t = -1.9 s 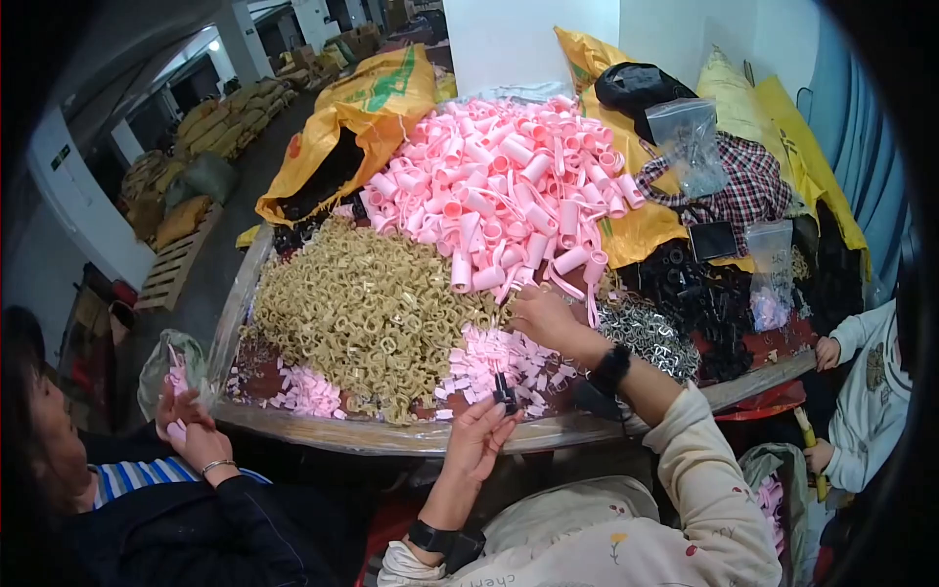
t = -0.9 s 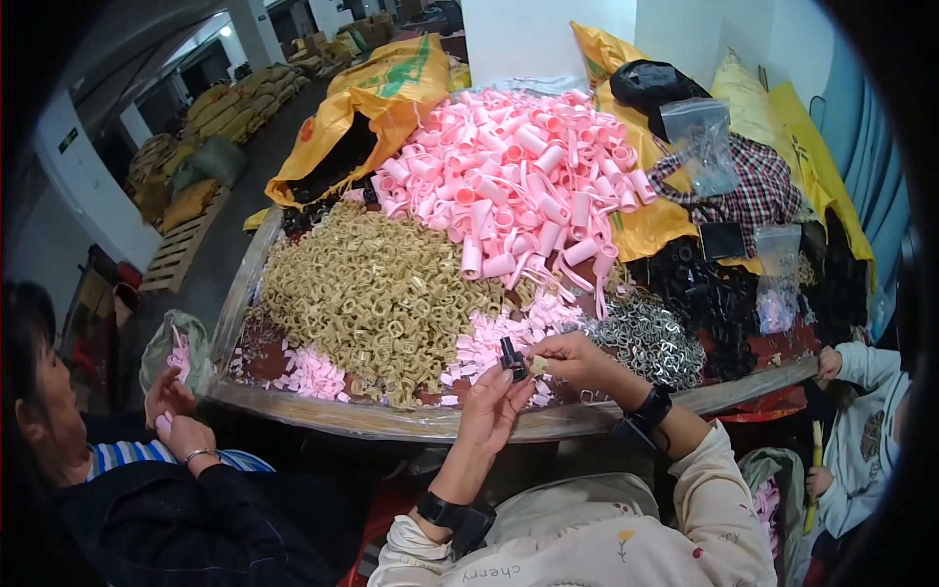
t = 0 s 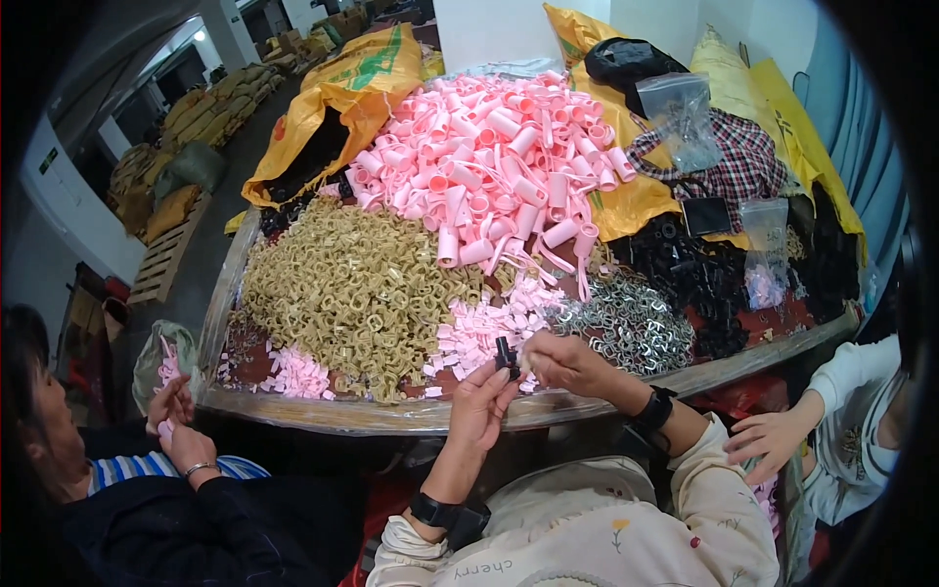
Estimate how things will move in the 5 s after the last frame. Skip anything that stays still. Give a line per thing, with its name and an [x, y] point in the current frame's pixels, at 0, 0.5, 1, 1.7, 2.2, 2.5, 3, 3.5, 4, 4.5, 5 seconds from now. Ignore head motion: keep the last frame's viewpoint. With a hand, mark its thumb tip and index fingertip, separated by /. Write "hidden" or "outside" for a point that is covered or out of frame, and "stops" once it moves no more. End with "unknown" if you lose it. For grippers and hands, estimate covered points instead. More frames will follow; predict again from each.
black plastic lock core: [506, 358] [507, 361] [468, 353] [505, 356] [532, 342] [542, 349] [525, 282] [524, 319] [526, 332] [533, 372] hidden
tan plastic latch ring: [525, 362] [510, 375] [470, 362] [506, 368] [529, 357] [526, 330] [519, 289] [517, 327] [515, 336] hidden hidden
pink plastic sleeve with strap: [584, 242] [584, 242] [584, 242] [584, 242] [584, 242] [584, 242] [583, 230] [569, 297] [578, 336] [560, 367] [552, 380]
left hand: [503, 374]/[507, 360] [506, 382]/[512, 367] [474, 363]/[484, 355] [500, 371]/[503, 358] [526, 359]/[527, 345] [533, 353]/[543, 345] [520, 288]/[521, 282] [507, 324]/[515, 315] [503, 333]/[514, 319] [527, 375]/[534, 362] [533, 379]/[541, 369]
right hand: [534, 359]/[534, 364] [517, 370]/[517, 367] [630, 330]/[641, 318] [562, 345]/[562, 342] [549, 359]/[544, 347] [551, 359]/[548, 338] [577, 240]/[587, 232] [562, 301]/[554, 286] [580, 309]/[558, 316] [557, 390]/[545, 354] [572, 392]/[553, 366]

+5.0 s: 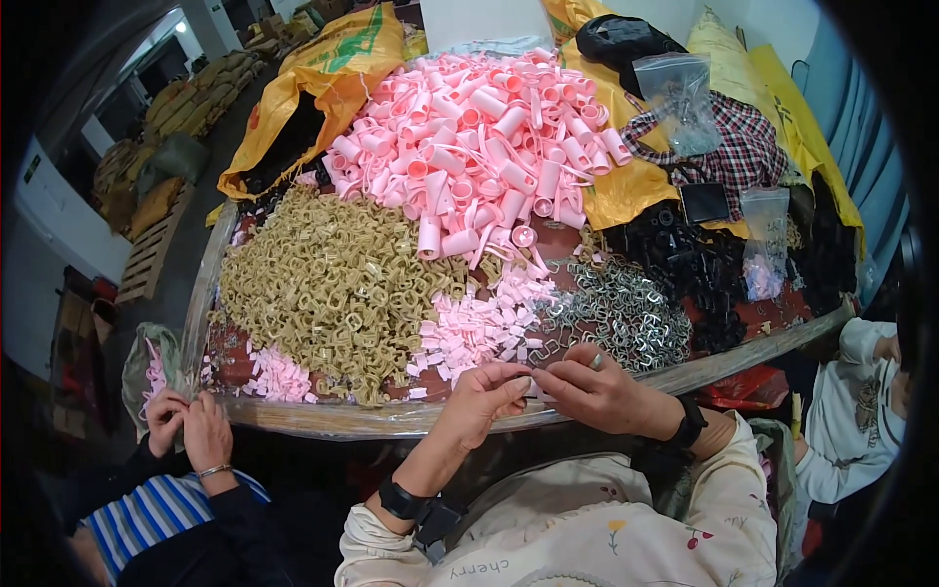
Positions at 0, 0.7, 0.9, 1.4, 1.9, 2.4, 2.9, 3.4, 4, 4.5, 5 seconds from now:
pink plastic sleeve with strap: [541, 384] [580, 408] [602, 407] hidden hidden hidden hidden hidden hidden hidden hidden
black plastic lock core: hidden hidden hidden hidden hidden [568, 360] [478, 341] [511, 351] [526, 366] [514, 364] [533, 359]
left hand: [521, 381]/[529, 369] [549, 400]/[554, 374] [571, 409]/[578, 379] [629, 350]/[629, 316] [613, 354]/[610, 335] [566, 342]/[575, 348] [498, 336]/[498, 335] [532, 355]/[529, 349] [534, 366]/[539, 348] [537, 356]/[530, 354] [526, 351]/[543, 344]
right hand: [562, 395]/[542, 370] [571, 446]/[534, 394] [585, 448]/[556, 397] [736, 483]/[749, 463] [684, 344]/[693, 330] [605, 378]/[604, 355] [554, 348]/[552, 342] [564, 344]/[561, 333] [546, 348]/[546, 341] [546, 351]/[541, 357] [559, 359]/[559, 363]

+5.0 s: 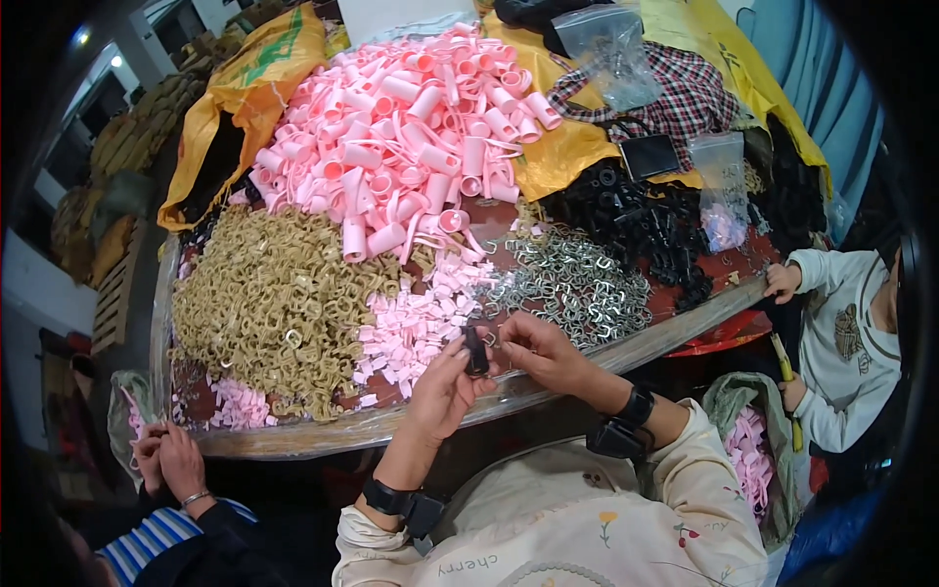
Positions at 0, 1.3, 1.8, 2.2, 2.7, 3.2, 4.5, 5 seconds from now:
metal spring clip: [491, 339] [486, 358] [513, 364] hidden hidden hidden hidden hidden
metal spring clip: hidden hidden hidden hidden [562, 294] [563, 280] [498, 354] [486, 368]
left hand: [466, 344]/[485, 333] [460, 373]/[477, 358] [460, 377]/[479, 365] [471, 369]/[489, 361] [474, 362]/[491, 358] [471, 357]/[488, 353] [456, 372]/[474, 352] [460, 380]/[478, 367]
right hand: [502, 347]/[504, 351] [497, 372]/[491, 362] [517, 397]/[499, 383] [570, 304]/[568, 295] [565, 294]/[564, 287] [577, 285]/[566, 271] [505, 353]/[506, 356] [493, 375]/[498, 368]

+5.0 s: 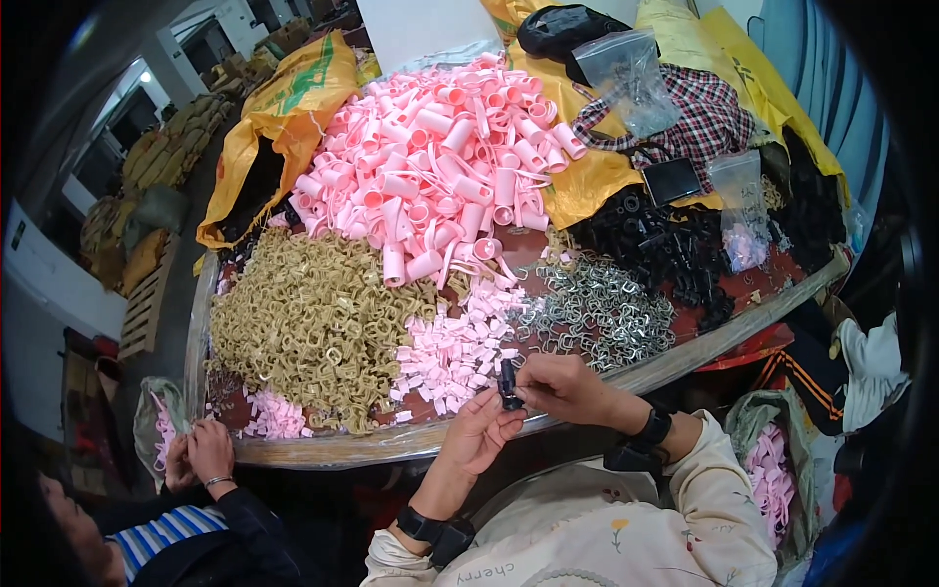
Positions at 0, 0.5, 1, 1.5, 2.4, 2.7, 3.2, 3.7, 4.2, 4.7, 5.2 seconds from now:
black plastic lock core: [509, 386] [511, 388] [435, 365] [430, 366] [469, 368] [475, 372] [444, 366] [467, 369] [491, 380] [485, 373] [479, 365]
tan plastic latch ring: hidden hidden hidden [461, 316] [472, 371] [474, 378] [449, 377] [470, 379] [496, 391] [485, 382] [475, 373]
small pink plastic button: hidden hidden hidden hidden hidden hidden hidden [504, 363] [501, 377] [497, 394] [482, 375]
left hand: [492, 399]/[510, 387] [495, 402]/[508, 393] [431, 377]/[439, 367] [426, 376]/[435, 368] [463, 384]/[468, 370] [468, 388]/[476, 375] [449, 379]/[444, 364] [463, 383]/[466, 366] [482, 392]/[490, 377] [482, 392]/[496, 385] [471, 377]/[481, 371]
right hand: [523, 394]/[528, 387] [523, 405]/[526, 395] [480, 333]/[474, 325] [455, 329]/[456, 315] [476, 362]/[477, 371] [477, 372]/[480, 376] [513, 354]/[517, 350] [512, 356]/[511, 350] [498, 391]/[489, 383] [500, 400]/[493, 379] [503, 266]/[502, 241]

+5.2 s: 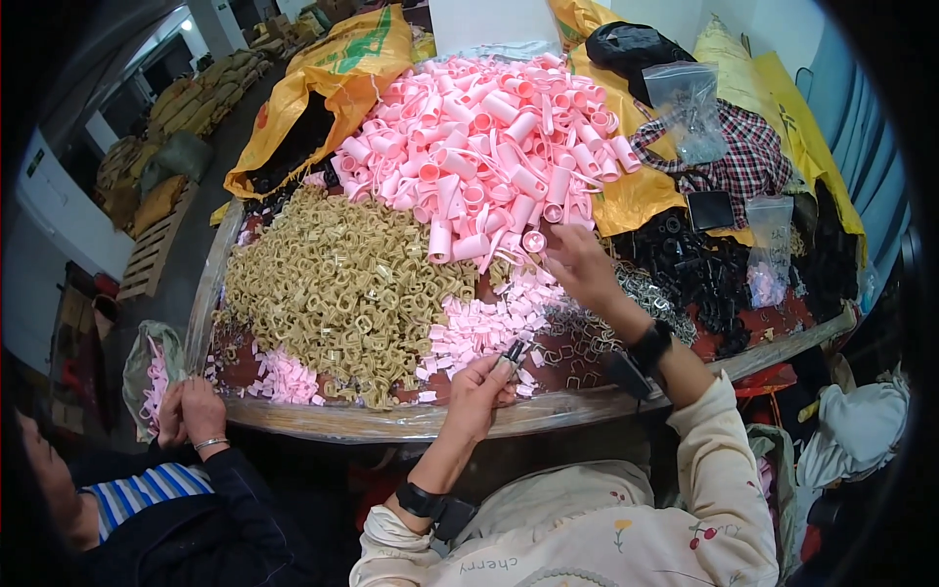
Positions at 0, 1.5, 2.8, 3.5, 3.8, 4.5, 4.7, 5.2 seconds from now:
black plastic lock core: [514, 355] [518, 384] hidden hidden hidden hidden hidden hidden
tan plastic latch ring: [509, 362] [515, 386] hidden hidden hidden hidden hidden hidden
pink plastic sleeve with strap: [534, 242] [554, 385] [598, 419] [755, 449] [699, 429] [752, 494] hidden hidden
left hand: [505, 366]/[515, 361] [516, 386]/[514, 374] [578, 416]/[580, 384] [652, 341]/[651, 329] [679, 361]/[679, 350] [683, 325]/[693, 301] [674, 312]/[683, 294] [667, 300]/[671, 285]
right hand: [551, 262]/[554, 237] [552, 409]/[535, 371] [591, 435]/[571, 394] [762, 449]/[756, 430] [707, 435]/[679, 409] [735, 490]/[750, 485] [730, 484]/[746, 479] [679, 421]/[694, 399]

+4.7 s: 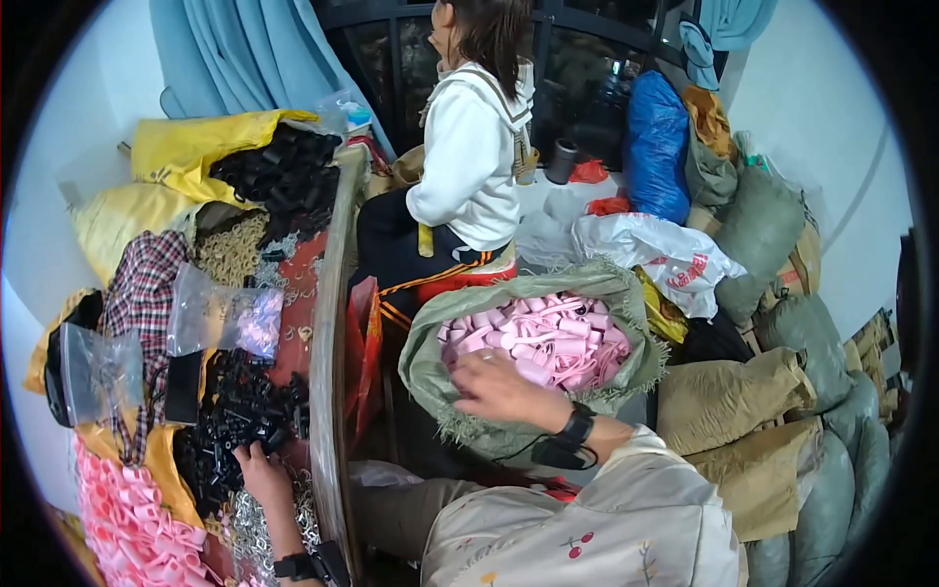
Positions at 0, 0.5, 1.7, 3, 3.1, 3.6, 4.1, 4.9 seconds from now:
left hand: [273, 456]/[256, 442] [258, 470]/[245, 462] outside outside outside outside outside outside
right hand: [462, 405]/[462, 378] [367, 496]/[347, 474] outside outside outside outside outside outside

